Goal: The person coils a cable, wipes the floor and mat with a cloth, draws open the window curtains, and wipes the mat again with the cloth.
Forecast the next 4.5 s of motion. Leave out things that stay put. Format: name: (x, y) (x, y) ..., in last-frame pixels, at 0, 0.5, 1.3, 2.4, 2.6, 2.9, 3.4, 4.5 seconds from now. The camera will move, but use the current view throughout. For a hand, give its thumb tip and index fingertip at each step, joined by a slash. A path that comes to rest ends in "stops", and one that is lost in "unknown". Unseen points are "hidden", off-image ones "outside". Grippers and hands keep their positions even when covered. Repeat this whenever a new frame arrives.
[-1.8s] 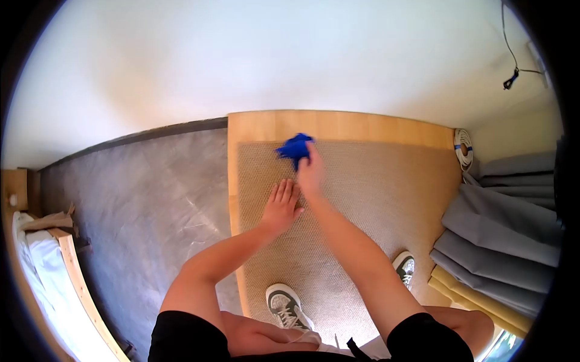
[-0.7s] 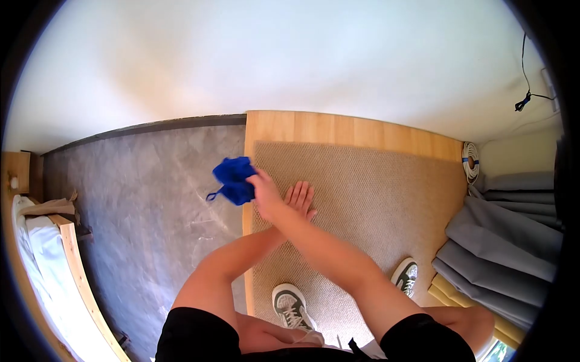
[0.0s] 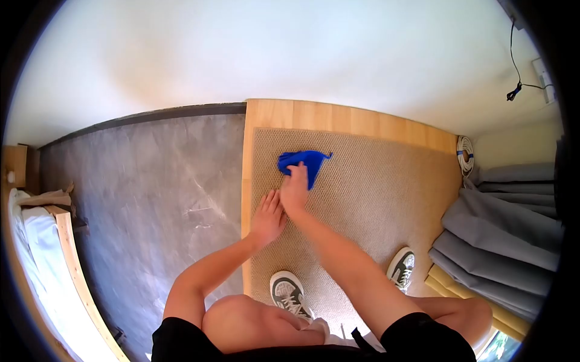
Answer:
blue cleaning cloth: (303, 167) (237, 183) (404, 231) (463, 190) (465, 189) (462, 180) (467, 184) (456, 174)
left hand: (284, 217)/(281, 197) (285, 216)/(279, 197) (403, 226)/(399, 217) (387, 250)/(398, 220) (389, 249)/(398, 220) unknown
right hand: (289, 175)/(290, 167) (255, 168)/(242, 167) (414, 239)/(402, 220) (462, 190)/(466, 190) (466, 187)/(468, 190) (458, 178)/(462, 176) (468, 182)/(472, 184) (454, 179)/(459, 173)

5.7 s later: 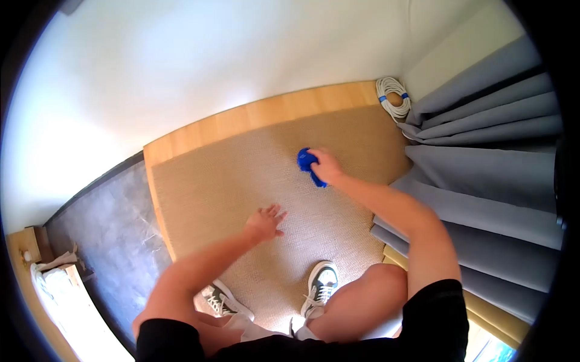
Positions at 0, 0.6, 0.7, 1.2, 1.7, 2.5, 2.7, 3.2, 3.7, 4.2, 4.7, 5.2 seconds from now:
blue cleaning cloth: (310, 164) (304, 156) (284, 165) (297, 164) (227, 178) (199, 194) (225, 186) (211, 188) (238, 177) (181, 198) (202, 187) (150, 207)
left hand: (282, 236)/(284, 210) (230, 229)/(221, 205) (231, 228)/(221, 204) (224, 226)/(219, 206) (220, 224)/(215, 206) (200, 221)/(190, 204) (199, 226)/(191, 209) (200, 226)/(192, 209) (196, 227)/(189, 210) (181, 219)/(172, 205) (172, 225)/(164, 211) (149, 237)/(139, 225)
right hand: (313, 164)/(309, 151) (305, 169)/(307, 151) (284, 176)/(285, 159) (301, 170)/(306, 156) (232, 188)/(232, 174) (200, 207)/(196, 195) (228, 189)/(234, 174) (213, 201)/(212, 185) (242, 185)/(247, 171) (187, 209)/(186, 195) (201, 197)/(204, 183) (152, 216)/(152, 208)

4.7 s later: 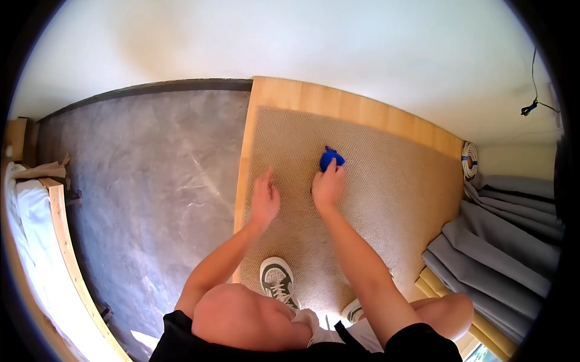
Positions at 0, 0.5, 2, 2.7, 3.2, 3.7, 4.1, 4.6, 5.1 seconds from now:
blue cleaning cloth: (331, 161) (237, 153) (404, 245) (417, 236) (404, 240) (403, 245) (403, 240) (432, 229) (413, 222)
left hand: (272, 190)/(271, 169) (224, 192)/(214, 171) (393, 240)/(391, 237) (382, 256)/(396, 249) (370, 263)/(375, 252) (373, 250)/(375, 247) (400, 214)/(402, 209) (424, 216)/(428, 212) (386, 229)/(389, 224)
right hand: (324, 172)/(335, 158) (235, 166)/(238, 154) (423, 235)/(416, 233) (421, 270)/(419, 264) (407, 268)/(407, 264) (409, 269)/(404, 268) (419, 245)/(421, 242) (435, 245)/(437, 240) (419, 248)/(421, 243)

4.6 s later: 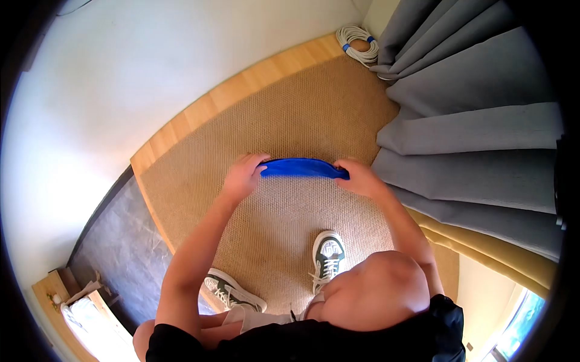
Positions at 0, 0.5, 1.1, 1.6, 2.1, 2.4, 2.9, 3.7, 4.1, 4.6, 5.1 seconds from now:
blue cleaning cloth: (302, 168) (301, 170) (279, 173) (282, 173) (349, 120) (404, 101) (381, 99) (379, 114) (280, 162) (318, 137) (267, 164)
left hand: (265, 167)/(266, 160) (265, 199)/(267, 192) (252, 181)/(247, 174) (275, 163)/(266, 162) (289, 173)/(284, 162) (285, 200)/(280, 183) (292, 206)/(278, 180) (282, 221)/(270, 196) (278, 230)/(266, 206) (269, 211)/(253, 191) (259, 217)/(244, 199)
right hand: (336, 180)/(337, 170) (342, 188)/(340, 181) (287, 190)/(280, 180) (286, 173)/(294, 163) (359, 110)/(352, 108) (399, 98)/(409, 88) (371, 103)/(379, 94) (374, 113)/(383, 105) (263, 182)/(265, 164) (315, 133)/(319, 133) (253, 181)/(254, 167)

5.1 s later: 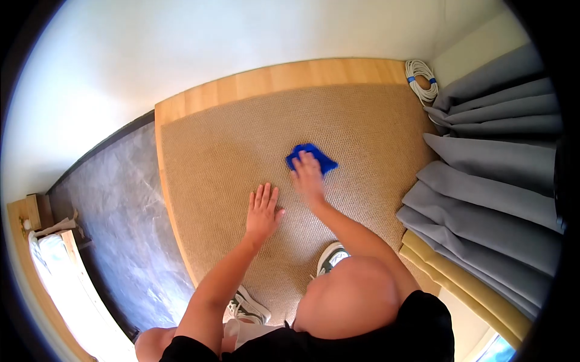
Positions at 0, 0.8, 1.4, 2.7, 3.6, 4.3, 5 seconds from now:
blue cleaning cloth: (310, 160) (313, 166) (238, 174) (166, 179) (183, 198) (421, 172) (423, 158)
right hand: (291, 172)/(296, 159) (298, 171)/(313, 153) (223, 181)/(229, 170) (170, 187)/(169, 178) (179, 191)/(181, 186) (427, 166)/(429, 165) (419, 160)/(426, 150)

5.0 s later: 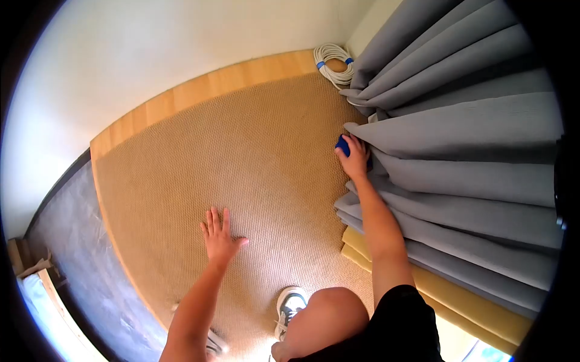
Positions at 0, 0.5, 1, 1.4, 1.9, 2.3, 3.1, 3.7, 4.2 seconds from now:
blue cleaning cloth: (344, 146) (359, 140) (346, 137) (345, 136) (263, 161) (311, 144) (274, 149) (265, 169) (295, 158)
right hand: (340, 149)/(347, 136) (355, 136)/(366, 130) (343, 139)/(348, 128) (341, 140)/(347, 127) (267, 169)/(264, 156) (302, 157)/(305, 142) (277, 158)/(277, 140) (269, 177)/(270, 161) (298, 171)/(297, 154)

